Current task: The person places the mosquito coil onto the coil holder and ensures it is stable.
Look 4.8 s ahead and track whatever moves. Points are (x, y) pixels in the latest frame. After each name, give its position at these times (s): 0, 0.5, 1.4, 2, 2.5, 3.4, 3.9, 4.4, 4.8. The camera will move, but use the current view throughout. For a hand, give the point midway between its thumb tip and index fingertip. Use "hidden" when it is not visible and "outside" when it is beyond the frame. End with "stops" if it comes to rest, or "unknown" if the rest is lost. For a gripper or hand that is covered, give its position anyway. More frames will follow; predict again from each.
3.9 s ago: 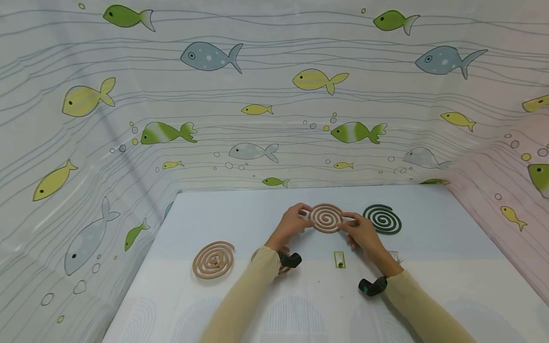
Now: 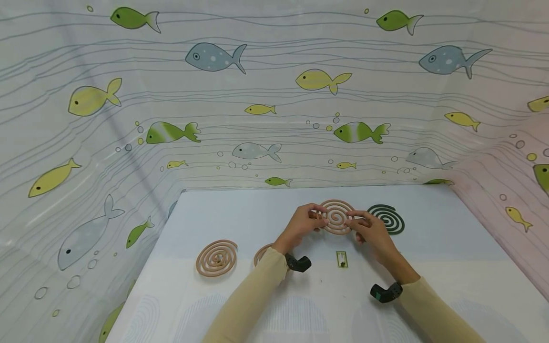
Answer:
tan spiral mosquito coil: (336, 217) (337, 220) (338, 228) (339, 235) (341, 242) (343, 252) (343, 253) (344, 256) (345, 259)
left hand: (323, 218) (326, 222) (329, 232) (330, 241) (331, 245) (332, 256) (333, 258) (333, 260) (335, 263)
right hand: (342, 219) (344, 221) (346, 228) (346, 235) (348, 240) (349, 250) (349, 250) (350, 253) (350, 256)

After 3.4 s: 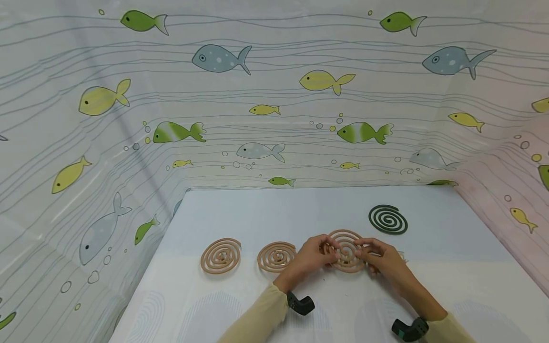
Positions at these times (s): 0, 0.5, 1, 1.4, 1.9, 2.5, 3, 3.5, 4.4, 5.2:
left hand: (335, 255) (335, 256) (336, 259) (337, 262) (336, 263) (335, 259) (335, 256) (334, 250) (339, 230) (361, 219)
right hand: (351, 249) (352, 250) (352, 252) (352, 255) (351, 258) (350, 255) (350, 254) (354, 250) (368, 239) (394, 228)

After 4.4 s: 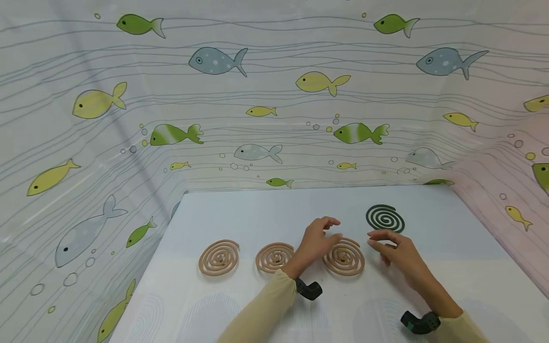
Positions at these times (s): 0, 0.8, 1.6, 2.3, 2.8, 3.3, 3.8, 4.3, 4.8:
left hand: (337, 231) (359, 219) (368, 217) (366, 216) (369, 219) (370, 220) (376, 218) stops
right hand: (365, 239) (391, 227) (399, 224) stops

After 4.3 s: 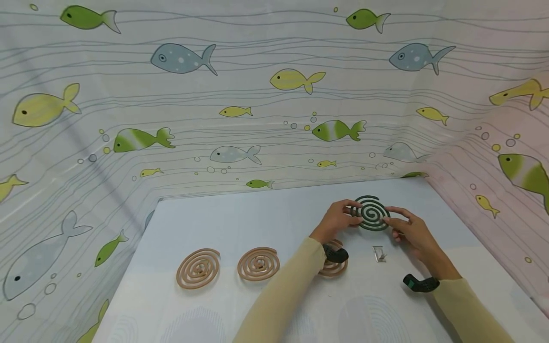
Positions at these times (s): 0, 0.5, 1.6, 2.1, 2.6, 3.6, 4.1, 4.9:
dark green spiral mosquito coil: (371, 213) (372, 215) (377, 222) (379, 226) (382, 233) (386, 245) (386, 249) (383, 251)
left hand: (359, 215) (360, 217) (366, 223) (367, 227) (371, 233) (374, 248) (373, 251) (371, 254)
right hand: (381, 214) (381, 218) (386, 225) (387, 229) (390, 235) (394, 247) (395, 251) (392, 256)

